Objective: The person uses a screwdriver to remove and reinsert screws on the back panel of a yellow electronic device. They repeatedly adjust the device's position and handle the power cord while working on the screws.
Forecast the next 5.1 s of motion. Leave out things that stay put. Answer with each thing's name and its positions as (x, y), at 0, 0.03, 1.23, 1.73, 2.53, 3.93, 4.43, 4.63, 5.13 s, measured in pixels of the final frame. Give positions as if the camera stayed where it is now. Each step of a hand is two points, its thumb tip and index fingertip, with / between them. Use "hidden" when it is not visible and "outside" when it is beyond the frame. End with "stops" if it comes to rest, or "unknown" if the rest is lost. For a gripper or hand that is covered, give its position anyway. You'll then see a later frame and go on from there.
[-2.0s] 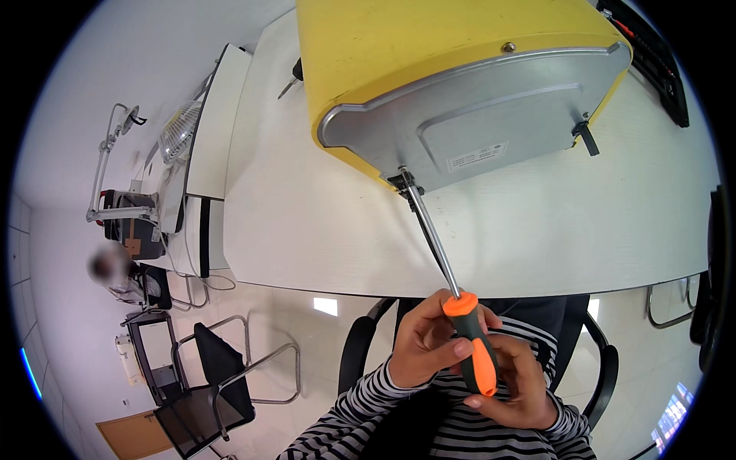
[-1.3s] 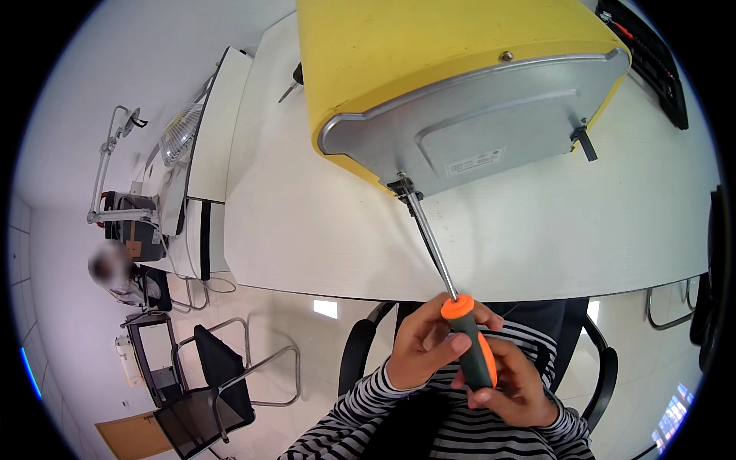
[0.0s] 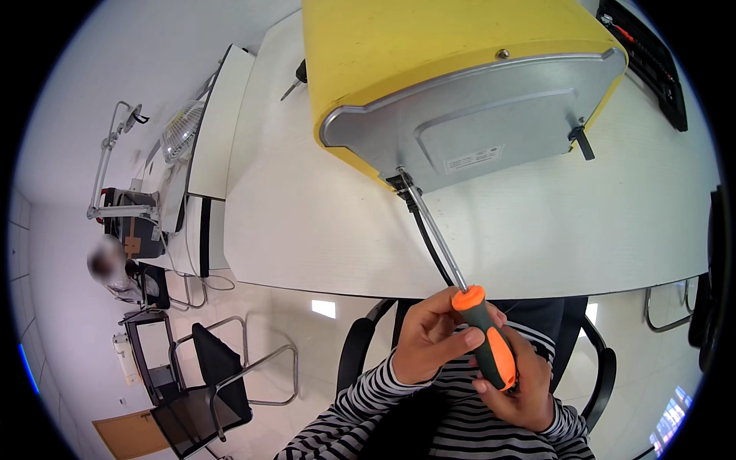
orange and dark green screwdriver: (469, 300) (468, 299) (467, 302) (469, 291) (414, 297) (432, 302) (440, 298) (430, 294) (424, 293)
left hand: (476, 333)/(488, 304) (476, 332)/(487, 303) (466, 337)/(485, 301) (464, 321)/(482, 288) (424, 319)/(423, 298) (428, 347)/(437, 322) (440, 331)/(458, 299) (435, 328)/(444, 301) (408, 321)/(444, 292)
right hand: (472, 382)/(495, 326) (472, 384)/(492, 328) (521, 353)/(464, 356) (493, 378)/(476, 340) (417, 389)/(410, 352) (433, 407)/(423, 348) (450, 366)/(434, 378) (438, 366)/(418, 359) (453, 386)/(397, 374)

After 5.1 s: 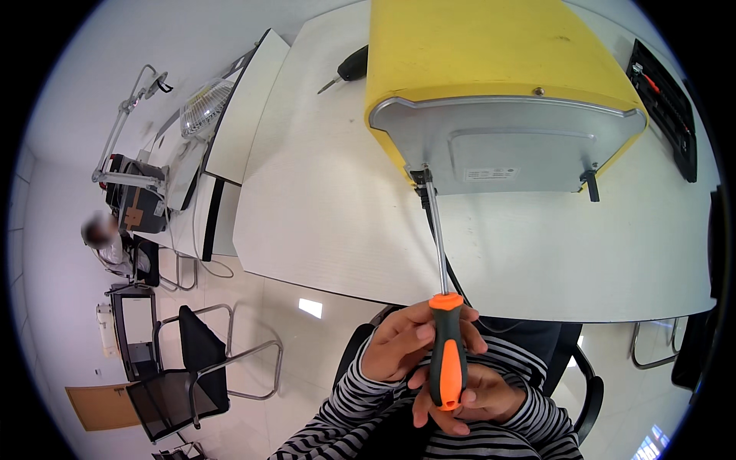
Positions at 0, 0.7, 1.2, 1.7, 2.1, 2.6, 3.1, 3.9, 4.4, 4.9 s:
orange and dark green screwdriver: (446, 302) (445, 296) (441, 301) (449, 293) (502, 332) (512, 343) (511, 341) (523, 331) (574, 321) (567, 301)
left hand: (431, 328)/(465, 303) (453, 322)/(441, 304) (434, 328)/(458, 314) (460, 321)/(441, 311) outside outside outside outside (467, 383)/(494, 317) (560, 334)/(579, 302)
right hand: (464, 392)/(408, 379) (437, 384)/(426, 349) (468, 369)/(414, 365) (443, 370)/(434, 347) (482, 393)/(471, 372) (485, 403)/(479, 377) (484, 403)/(478, 377) (484, 395)/(483, 369) (538, 380)/(549, 342) (541, 370)/(547, 333)

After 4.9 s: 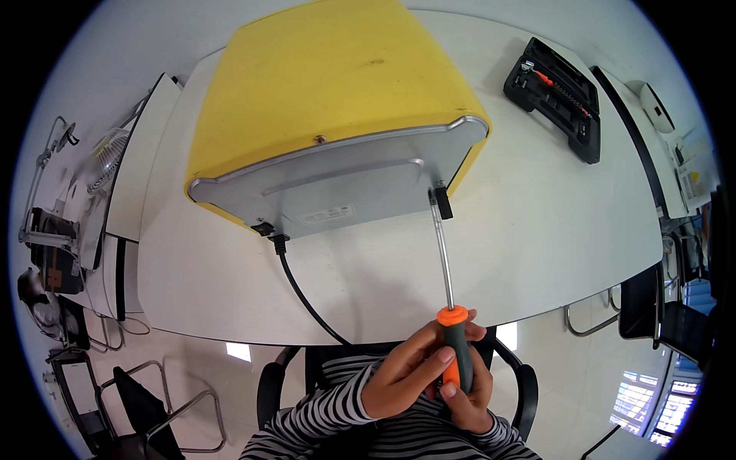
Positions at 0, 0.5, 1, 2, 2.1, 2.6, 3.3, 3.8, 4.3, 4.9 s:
orange and dark green screwdriver: (452, 316) (460, 311) (456, 310) (452, 308) (452, 306) (451, 304) (447, 303) (444, 302) (447, 304) (451, 301)
right hand: (441, 385)/(440, 348) (445, 378)/(445, 344) (451, 377)/(439, 347) (474, 382)/(415, 359) (475, 380)/(416, 360) (467, 382)/(421, 362) (450, 381)/(432, 351) (468, 363)/(422, 362) (472, 381)/(418, 380) (449, 397)/(444, 353)

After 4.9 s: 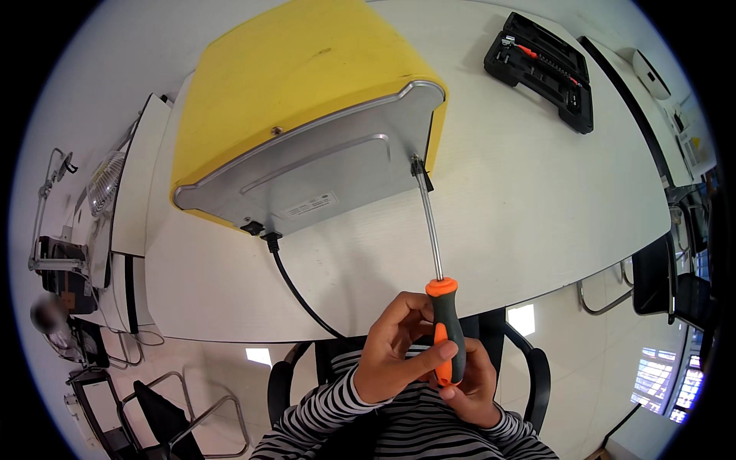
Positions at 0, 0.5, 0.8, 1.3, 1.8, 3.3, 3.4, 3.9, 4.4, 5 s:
orange and dark green screwdriver: (442, 287) (444, 287) (443, 289) (447, 287) (445, 287) (449, 283) (451, 284) (452, 280) (454, 280) (463, 276)
left hand: (452, 345)/(440, 311) (444, 353)/(456, 300) (453, 363)/(445, 304) (447, 352)/(465, 302) (462, 361)/(454, 314) (455, 355)/(455, 301) (458, 357)/(454, 302) (456, 352)/(463, 300) (462, 356)/(459, 304) (463, 352)/(476, 305)
right hand: (446, 387)/(441, 341) (477, 375)/(420, 369) (482, 381)/(422, 370) (485, 377)/(416, 380) (477, 371)/(414, 367) (488, 340)/(429, 393) (490, 346)/(420, 372) (493, 353)/(429, 385) (463, 384)/(439, 370) (475, 378)/(452, 322)

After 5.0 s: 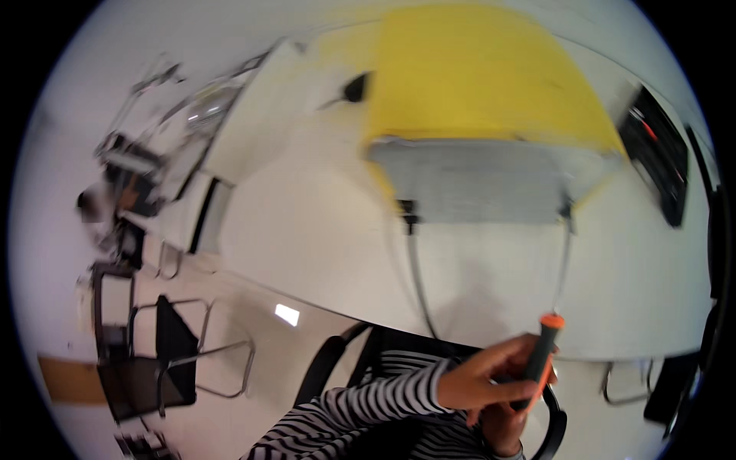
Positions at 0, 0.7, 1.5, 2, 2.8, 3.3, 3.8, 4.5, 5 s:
orange and dark green screwdriver: (552, 322) (482, 355) (381, 328) (380, 323) (382, 319) (380, 323) (378, 327) (379, 333) (389, 337)
left hand: (536, 389)/(555, 352) (463, 406)/(495, 366) (370, 349)/(380, 326) (369, 349)/(383, 321) (359, 345)/(382, 316) (353, 354)/(391, 321) (341, 369)/(401, 324) (351, 376)/(402, 338) (358, 381)/(417, 342)
right hand: (524, 417)/(517, 359) (445, 416)/(468, 372) (396, 374)/(387, 356) (397, 375)/(392, 355) (400, 374)/(394, 353) (388, 396)/(371, 389) (382, 411)/(371, 408) (393, 402)/(370, 410) (377, 402)/(389, 400)

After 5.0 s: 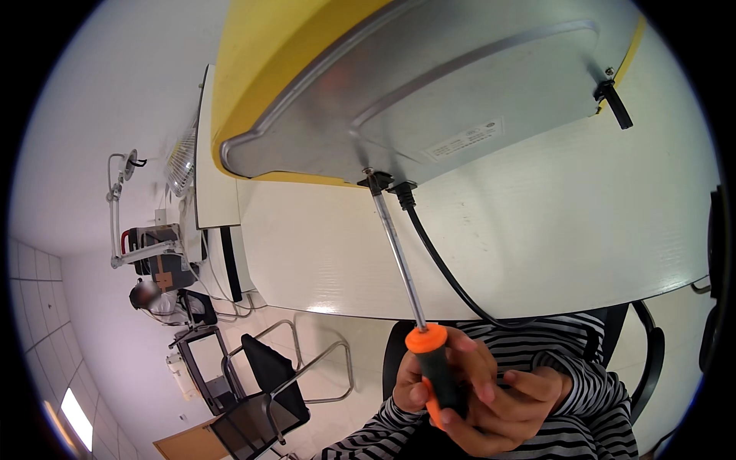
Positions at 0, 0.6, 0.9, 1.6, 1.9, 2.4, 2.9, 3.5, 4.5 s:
orange and dark green screwdriver: (427, 337) (432, 338) (431, 332) (431, 334) (434, 338) (432, 331) (436, 327) (441, 315) (445, 306)
left hand: (404, 397)/(460, 335) (410, 410)/(463, 357) (409, 422)/(457, 348) (412, 438)/(452, 342) (418, 435)/(478, 351) (436, 431)/(469, 345) (419, 386)/(482, 337) (436, 363)/(489, 331) (456, 395)/(477, 317)
right hand: (433, 411)/(439, 414) (448, 450)/(456, 432) (435, 440)/(433, 415) (459, 419)/(455, 411) (483, 429)/(480, 415) (470, 398)/(470, 393) (461, 411)/(488, 385) (455, 422)/(510, 371) (465, 391)/(508, 359)

